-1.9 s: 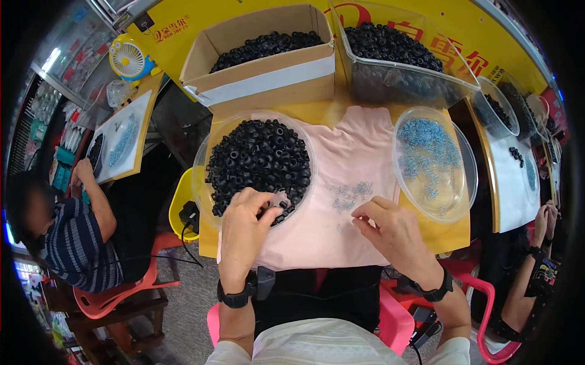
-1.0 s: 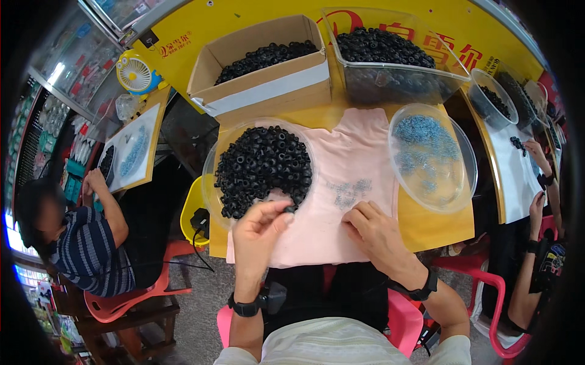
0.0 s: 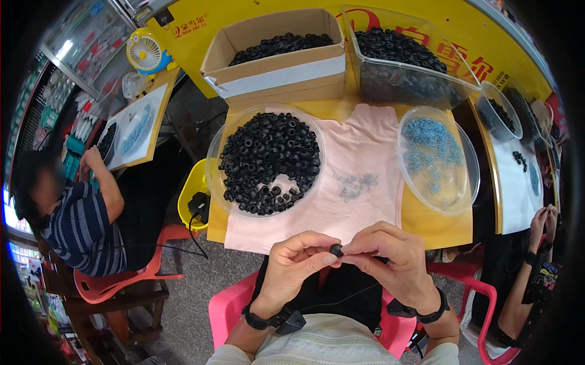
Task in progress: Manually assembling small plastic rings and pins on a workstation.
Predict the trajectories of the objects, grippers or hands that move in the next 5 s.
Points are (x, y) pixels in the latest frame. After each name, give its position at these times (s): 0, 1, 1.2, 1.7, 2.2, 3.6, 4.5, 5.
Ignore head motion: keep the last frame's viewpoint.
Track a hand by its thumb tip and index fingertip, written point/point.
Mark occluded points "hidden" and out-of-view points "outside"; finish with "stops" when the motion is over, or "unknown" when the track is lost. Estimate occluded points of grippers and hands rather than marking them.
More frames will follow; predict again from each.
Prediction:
black plastic cap: (336, 250) (307, 251) (302, 251) (303, 250) (302, 243) (329, 247) (341, 242) (360, 240)
small bluish metal spring: (341, 249) (308, 251) (304, 252) (305, 250) (303, 244) hidden hidden hidden
small black plastic ring: hidden hidden hidden (287, 194) (345, 214) (337, 240) (344, 238) (362, 236)
left hand: (329, 257)/(335, 240) (300, 252)/(308, 243) (295, 252)/(302, 243) (296, 251)/(303, 241) (294, 246)/(302, 236) (322, 253)/(326, 239) (332, 247)/(335, 237) (348, 245)/(356, 237)
right hand: (350, 259)/(350, 246) (287, 190)/(288, 188) (291, 188)/(296, 186) (293, 194)/(293, 191) (356, 225)/(351, 217) (342, 244)/(341, 235) (345, 253)/(347, 231) (360, 250)/(363, 231)

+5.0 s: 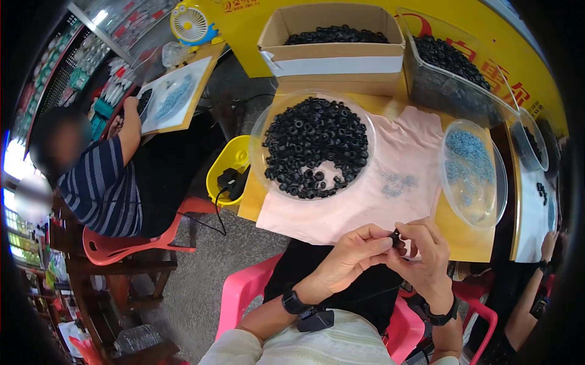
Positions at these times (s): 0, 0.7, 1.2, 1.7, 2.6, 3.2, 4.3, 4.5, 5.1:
black plastic cap: (394, 238) (390, 241) (388, 239) (364, 225) (438, 189) hidden hidden hidden hidden
left hand: (382, 241)/(390, 235) (379, 233)/(388, 235) (381, 234)/(385, 230) (360, 220)/(369, 221) (364, 213)/(378, 221) (309, 178)/(313, 172) (327, 179)/(329, 172) (320, 181)/(322, 173) (328, 178)/(328, 172)
right hand: (392, 248)/(400, 228) (389, 246)/(400, 232) (383, 247)/(395, 229) (364, 238)/(379, 221) (430, 192)/(442, 180) (479, 88)/(479, 77) (413, 262)/(418, 204) (413, 252)/(414, 186) (418, 218)/(414, 154)

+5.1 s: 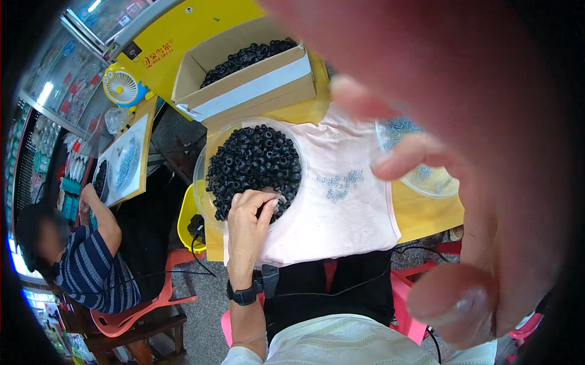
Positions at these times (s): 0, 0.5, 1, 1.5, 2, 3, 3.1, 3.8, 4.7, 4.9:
small bluish metal spring: hidden hidden hidden hidden hidden (362, 216) (361, 218) (330, 261) (321, 251) (326, 255)
left hand: (272, 202)/(272, 196) (267, 207)/(272, 203) (272, 202)/(273, 195) (261, 209)/(260, 199) (271, 211)/(270, 198) (321, 257)/(320, 241) (321, 258)/(319, 242) (325, 266)/(324, 252) (315, 254)/(319, 245) (320, 260)/(322, 250)
right hand: (308, 248)/(247, 205) (325, 223)/(266, 171) (356, 201)/(312, 141) (349, 211)/(343, 202) (353, 209)/(348, 202) (369, 221)/(364, 211) (369, 223)/(364, 214) (339, 263)/(332, 255) (292, 199)/(294, 197) (286, 195)/(286, 193)

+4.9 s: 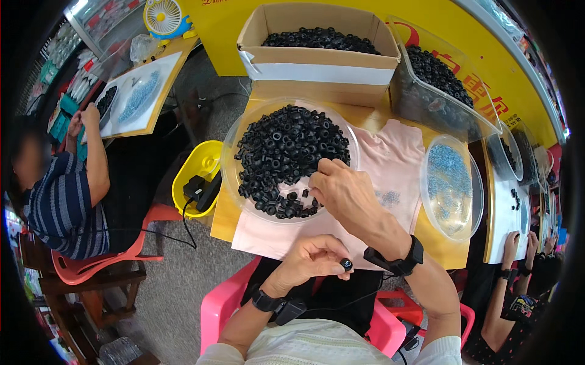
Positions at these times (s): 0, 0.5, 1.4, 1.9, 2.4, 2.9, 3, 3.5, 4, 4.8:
black plastic cap: (346, 265) (349, 265) (368, 264) (369, 261) (368, 261) (372, 264) (372, 264) (373, 261) (374, 261) (377, 254)
small bluish metal spring: (347, 265) (350, 264) (369, 263) (370, 261) hidden hidden hidden hidden hidden hidden
small black plastic ring: hidden hidden (392, 253) (387, 255) (379, 258) (379, 259) (378, 258) (376, 256) (379, 255) (379, 250)
left hand: (340, 268)/(346, 258) (343, 269)/(349, 260) (361, 271)/(364, 256) (363, 269)/(365, 255) (363, 268)/(365, 255) (360, 265)/(366, 256) (360, 264)/(366, 256) (359, 262)/(366, 256) (365, 265)/(369, 258) (369, 256)/(373, 253)
right hand: (321, 191)/(322, 190) (306, 195)/(308, 190) (397, 255)/(388, 241) (395, 258)/(386, 246) (383, 263)/(380, 251) (383, 264)/(379, 255) (379, 264)/(379, 253) (373, 269)/(383, 249) (385, 261)/(388, 251) (374, 262)/(385, 246)

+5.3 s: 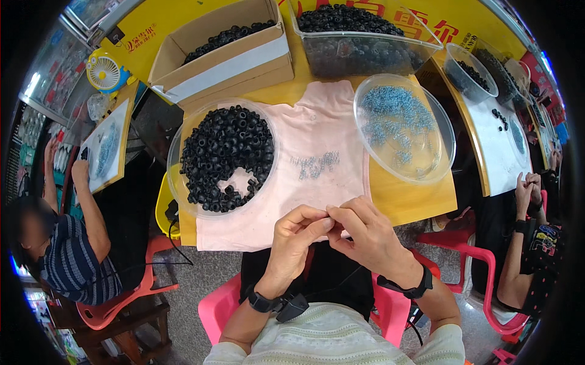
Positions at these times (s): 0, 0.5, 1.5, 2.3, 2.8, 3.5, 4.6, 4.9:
black plastic cap: hidden hidden hidden hidden hidden hidden (222, 176) (242, 193)
left hand: (324, 222)/(328, 215) (320, 218)/(323, 213) (318, 214)/(328, 211) (236, 194)/(235, 185) (256, 191)/(255, 180) (225, 187)/(224, 179) (222, 183)/(218, 175) (243, 203)/(238, 185)
right hand: (334, 233)/(333, 211) (322, 230)/(330, 208) (322, 222)/(333, 215) (364, 9)/outside (340, 168)/(332, 156) (344, 179)/(341, 172) (344, 180)/(346, 174) (351, 184)/(351, 175)

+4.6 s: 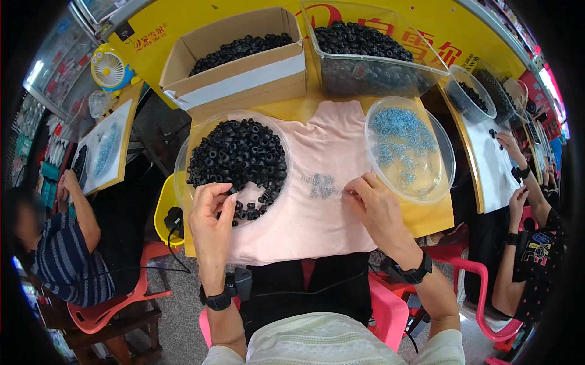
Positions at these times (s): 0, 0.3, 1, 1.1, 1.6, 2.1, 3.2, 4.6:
black plastic cap: (232, 190) (256, 209) (310, 242) (311, 241) (312, 240) (313, 236) (301, 230) (293, 240)
left hand: (232, 196)/(228, 188) (257, 218)/(253, 201) (298, 249)/(308, 228) (299, 249)/(308, 226) (308, 248)/(309, 231) (307, 242)/(311, 228) (297, 237)/(301, 223) (289, 246)/(294, 235)
right hand: (350, 198)/(352, 192) (357, 202)/(358, 194) (361, 213)/(358, 206) (359, 211)/(356, 203) (355, 203)/(356, 198) (362, 203)/(364, 204) (316, 247)/(306, 230) (346, 223)/(342, 214)

